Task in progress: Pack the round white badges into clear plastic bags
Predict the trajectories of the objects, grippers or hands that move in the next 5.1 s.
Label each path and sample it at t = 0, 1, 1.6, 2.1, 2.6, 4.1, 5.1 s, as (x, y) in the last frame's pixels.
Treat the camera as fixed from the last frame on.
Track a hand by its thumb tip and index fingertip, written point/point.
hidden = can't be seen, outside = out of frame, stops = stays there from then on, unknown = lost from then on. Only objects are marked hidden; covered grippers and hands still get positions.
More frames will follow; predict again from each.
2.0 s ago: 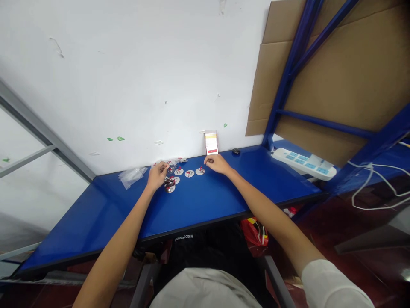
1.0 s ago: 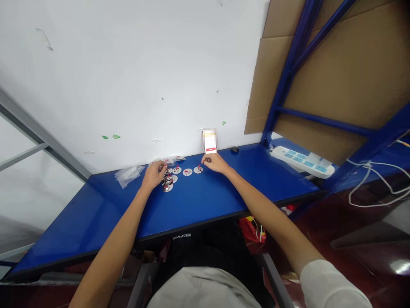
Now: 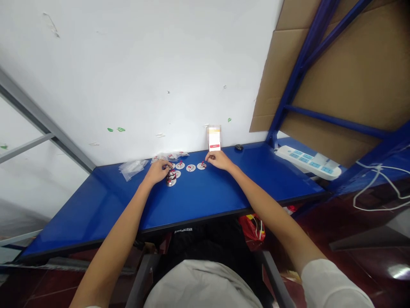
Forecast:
left hand: (168, 169)/(173, 168) (166, 168)/(170, 166) (165, 167)/(170, 164) (180, 170)/(184, 168) (188, 175)/(194, 170) (187, 176)/(193, 171) (189, 169)/(191, 170)
right hand: (210, 160)/(206, 161) (211, 160)/(206, 161) (211, 160)/(206, 161) (204, 167)/(199, 165) (202, 167)/(199, 166) stops

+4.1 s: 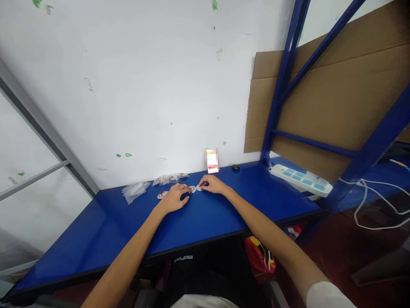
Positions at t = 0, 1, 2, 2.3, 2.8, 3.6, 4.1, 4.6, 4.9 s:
left hand: (188, 197)/(194, 192) (190, 190)/(191, 191) (189, 186)/(191, 186) (190, 185)/(190, 184) (186, 187)/(189, 188) (188, 190)/(191, 191) (187, 189)/(187, 193) (190, 195)/(188, 199) (189, 195)/(189, 199)
right hand: (201, 188)/(199, 187) (200, 188)/(198, 189) (190, 192)/(190, 186) (189, 195)/(188, 181) (192, 192)/(188, 181) (190, 195)/(187, 182) (189, 195)/(187, 186) (199, 187)/(196, 183) (201, 182)/(197, 181)

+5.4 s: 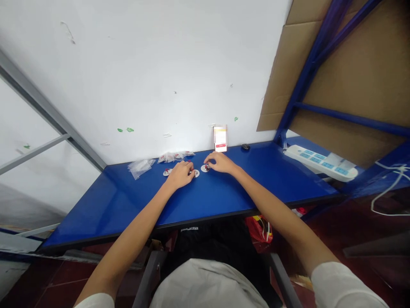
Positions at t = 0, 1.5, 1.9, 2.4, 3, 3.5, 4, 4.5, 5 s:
left hand: (195, 171)/(194, 173) (196, 173)/(196, 175) (196, 171)/(197, 173) (196, 172)/(201, 173) (197, 172)/(198, 172) (195, 173)/(203, 175) (196, 171)/(197, 170) (197, 174)/(202, 173) (198, 174)/(202, 173)
right hand: (210, 164)/(204, 165) (207, 170)/(205, 171) (207, 171)/(205, 173) (207, 171)/(202, 172) (210, 174)/(208, 171) (211, 170)/(204, 173) (212, 169)/(208, 169) (208, 176)/(207, 173) (210, 174)/(207, 172)

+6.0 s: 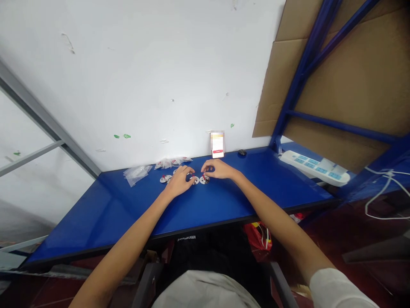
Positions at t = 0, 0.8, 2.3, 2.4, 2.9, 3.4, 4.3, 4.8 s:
round white badge: (204, 180) (203, 179) (207, 170) stops
clear plastic bag: hidden hidden (144, 169) (144, 169) (177, 160) (199, 165) (208, 168) (206, 164)
left hand: (195, 177)/(196, 174) (194, 180)/(199, 173) (147, 177)/(142, 167) (143, 175)/(139, 167) (174, 156)/(173, 150) (199, 161)/(193, 157) (204, 167)/(211, 158) (204, 164)/(204, 164)
right hand: (206, 175)/(202, 174) (207, 178)/(198, 176) (209, 169)/(208, 170) (208, 170)/(207, 170) (204, 170)/(203, 167) (201, 165)/(203, 160) (207, 154)/(208, 163) (202, 170)/(198, 160)

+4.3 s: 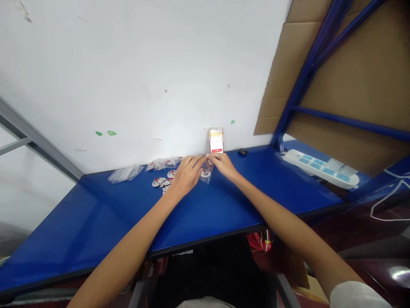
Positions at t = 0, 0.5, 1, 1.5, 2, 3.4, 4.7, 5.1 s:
round white badge: hidden hidden hidden hidden hidden (183, 160) (197, 165) (203, 166)
left hand: (203, 170)/(210, 159) (202, 167)/(202, 167) (198, 164)/(199, 163) (200, 167)/(202, 163) (201, 172)/(202, 173) (187, 162)/(192, 157) (197, 162)/(196, 162) (196, 160)/(199, 152)
right hand: (206, 154)/(207, 165) (200, 174)/(196, 161) (204, 171)/(193, 161) (204, 174)/(192, 162) (203, 178)/(192, 169) (204, 175)/(204, 169) (200, 177)/(201, 169) (202, 172)/(201, 165)

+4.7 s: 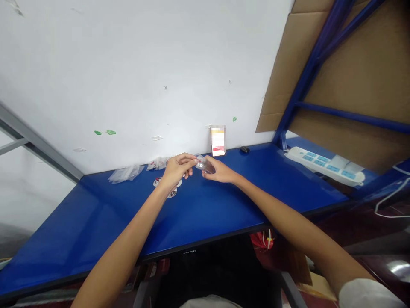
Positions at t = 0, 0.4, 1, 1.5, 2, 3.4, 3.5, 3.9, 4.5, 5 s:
round white badge: (206, 173) (206, 173) (198, 163) (192, 156) (202, 160) (215, 172) (214, 173) (202, 173) (201, 174) (202, 169)
round white badge: (200, 164) (206, 165) (214, 167) (214, 173) (211, 181) (214, 174) (214, 175) (201, 174) (200, 175) (202, 170)
clear plastic bag: (206, 165) (209, 165) (213, 165) (212, 167) (207, 173) (213, 171) (212, 170) (203, 170) (203, 172) (203, 168)
left hand: (200, 161)/(198, 161) (198, 159)/(201, 151) (208, 175)/(207, 179) (193, 153)/(191, 154) (201, 158)/(198, 154) (208, 166)/(207, 160) (208, 164)/(207, 164) (200, 163)/(198, 163) (201, 164)/(201, 164) (194, 165)/(200, 166)
right hand: (202, 176)/(203, 168) (205, 171)/(203, 164) (211, 161)/(206, 159) (208, 169)/(204, 167) (204, 181)/(200, 178) (212, 169)/(202, 166) (210, 170)/(202, 169) (205, 164)/(206, 162) (204, 164)/(202, 162) (209, 162)/(206, 163)

